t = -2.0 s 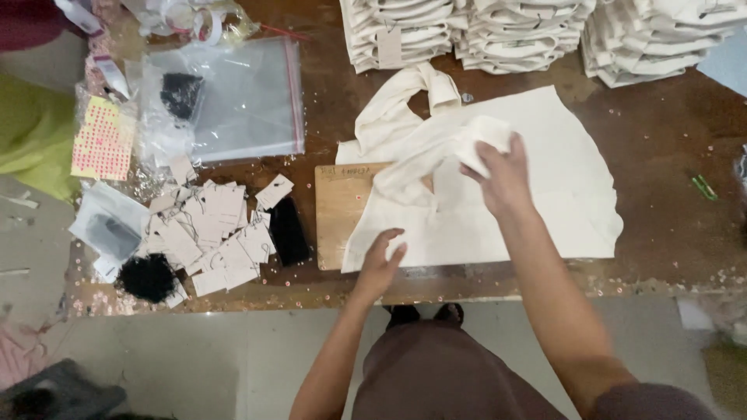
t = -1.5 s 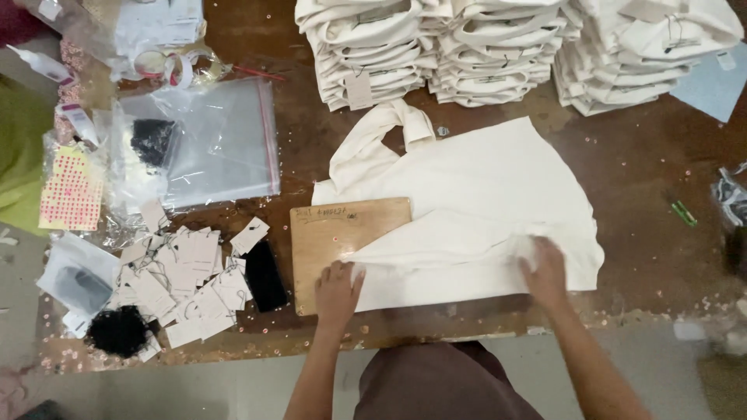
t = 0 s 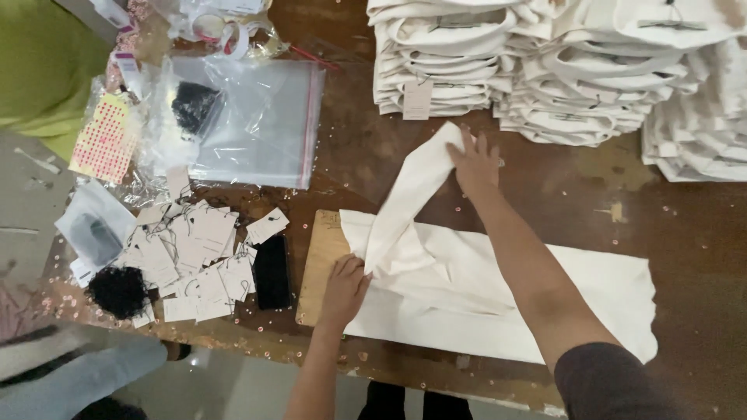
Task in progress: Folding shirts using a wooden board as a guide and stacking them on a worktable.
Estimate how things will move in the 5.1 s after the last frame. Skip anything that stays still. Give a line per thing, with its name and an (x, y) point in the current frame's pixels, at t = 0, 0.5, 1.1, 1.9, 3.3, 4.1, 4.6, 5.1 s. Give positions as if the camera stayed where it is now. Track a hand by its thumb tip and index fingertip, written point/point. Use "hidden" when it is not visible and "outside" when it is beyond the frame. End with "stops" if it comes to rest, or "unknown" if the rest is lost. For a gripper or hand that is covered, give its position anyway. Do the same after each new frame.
cream long-sleeved shirt: (490, 292) (488, 300) (475, 306) (489, 296) (460, 303) (377, 287) (408, 315) (416, 310)
wooden folding board: (323, 266) (323, 266) (323, 266) (323, 266) (323, 266) (323, 266) (501, 339) (485, 301)
left hand: (372, 276)/(367, 275) (366, 307)/(365, 306) (381, 303)/(371, 284) (576, 331)/(566, 300) (607, 396)/(568, 366) (334, 333)/(328, 337) (400, 400)/(403, 405) (414, 378)/(398, 370)
right hand: (464, 164)/(449, 148) outside (396, 241)/(397, 212) (689, 306)/(691, 284) (578, 328)/(564, 323) (344, 246)/(344, 231) (432, 250)/(409, 219) (499, 316)/(500, 321)

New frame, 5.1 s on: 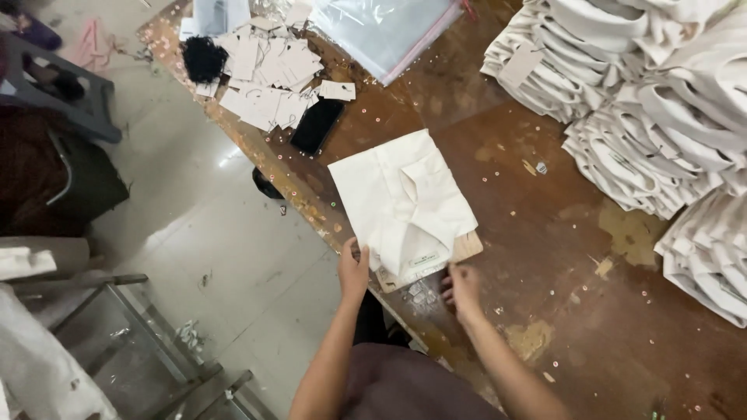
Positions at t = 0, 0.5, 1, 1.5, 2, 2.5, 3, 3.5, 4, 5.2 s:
cream long-sleeved shirt: (400, 204) (406, 200) (384, 176) (379, 159) (381, 170) (381, 162) (385, 178) (392, 203) stops
wooden folding board: (449, 257) (516, 309) (552, 254) stops
paper hang tag with string: (337, 90) (337, 90) (337, 90) (343, 85) (323, 92) (399, 191) (456, 270) (454, 278) (448, 284) hidden
left hand: (365, 246)/(355, 239) (378, 243)/(357, 236) (346, 203)/(340, 204) (343, 88)/(343, 69) (326, 71)/(325, 73) (382, 182)/(399, 177) (389, 248)/(394, 229) (395, 268)/(402, 261) (390, 264)/(396, 258) (384, 228)/(385, 234)
right hand: (453, 264)/(451, 272) (568, 354)/(559, 351) (370, 182)/(382, 163) (367, 170)/(376, 151) (374, 182)/(382, 161) (379, 200)/(414, 164) (484, 251)/(483, 266) (413, 271)/(411, 273) (409, 272)/(406, 271) (411, 283)/(404, 281)

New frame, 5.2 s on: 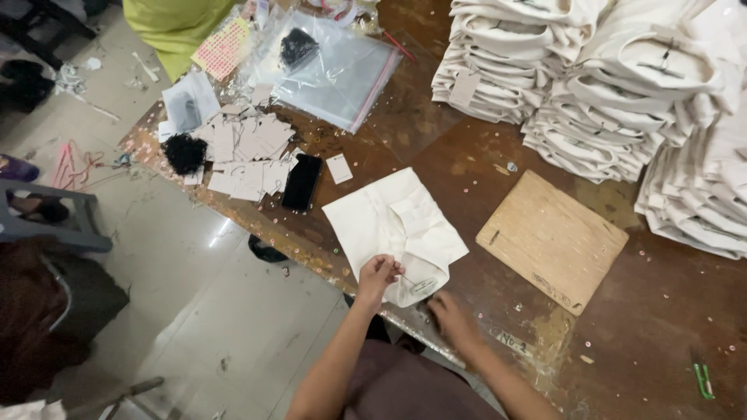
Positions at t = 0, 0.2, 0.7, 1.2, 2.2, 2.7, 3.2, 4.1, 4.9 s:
cream long-sleeved shirt: (393, 233) (395, 233) (394, 232) (393, 232) (388, 240) outside outside hidden hidden
left hand: (391, 256)/(394, 261) (403, 267)/(398, 253) (418, 285)/(422, 266) (418, 284)/(426, 268) (389, 262)/(360, 259) outside outside (322, 355)/(315, 342) outside
right hand: (431, 300)/(424, 301) (436, 298)/(433, 294) (424, 288)/(423, 285) (423, 288)/(419, 288) (415, 223)/(429, 224) outside outside (348, 342)/(344, 324) outside

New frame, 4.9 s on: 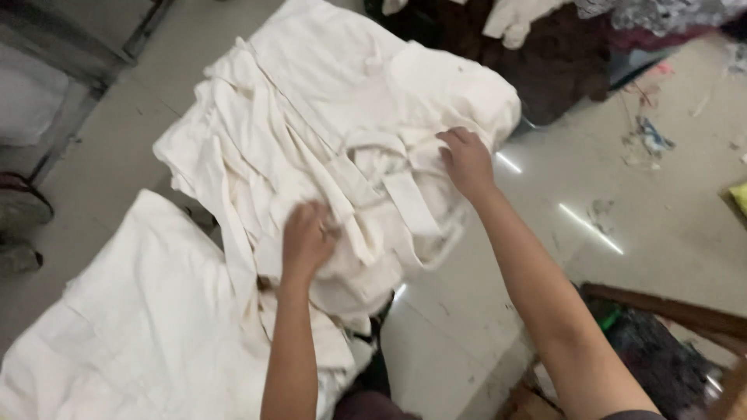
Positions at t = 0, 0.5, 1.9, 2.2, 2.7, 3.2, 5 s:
cream long-sleeved shirt: (350, 163) (414, 164) outside outside outside outside hidden
left hand: (330, 229)/(328, 211) (270, 212)/(273, 203) outside outside outside outside unknown
right hand: (446, 150)/(439, 136) (539, 197)/(538, 187) outside outside outside outside outside

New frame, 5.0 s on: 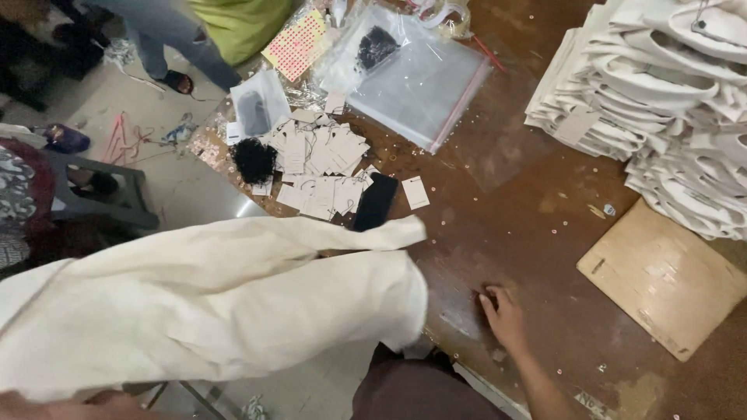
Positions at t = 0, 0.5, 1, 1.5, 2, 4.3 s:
cream long-sleeved shirt: hidden (241, 169) (311, 158) hidden hidden hidden
right hand: (483, 299)/(486, 293) (485, 313)/(488, 306) (493, 372)/(503, 365) outside outside outside

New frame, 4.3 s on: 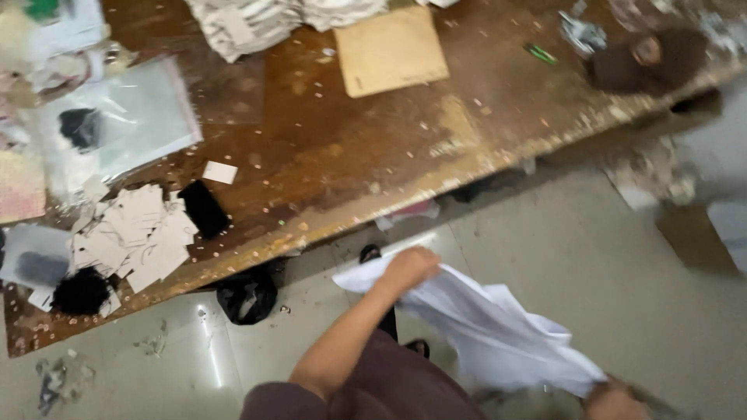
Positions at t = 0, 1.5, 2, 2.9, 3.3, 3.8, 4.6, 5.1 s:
wooden folding board: (391, 50) (391, 50) (416, 30) (299, 175) (279, 166) stops
white short-sleeved shirt: (490, 327) (353, 131) (355, 128) (357, 119) (357, 119) (361, 130) (361, 123) (359, 112)
left hand: (438, 268)/(431, 268) (299, 110)/(286, 99) (363, 86)/(352, 70) (251, 213)/(241, 208) (247, 233)/(242, 233) (311, 255)/(317, 256) (327, 199)/(325, 185) (329, 153)/(331, 142)
right hand: (601, 384)/(601, 390) (425, 48)/(420, 44) (447, 33)/(455, 36) (349, 163)/(355, 160) (418, 181)/(426, 172) (445, 179)/(440, 176) (432, 145)/(446, 133) (353, 146)/(349, 140)

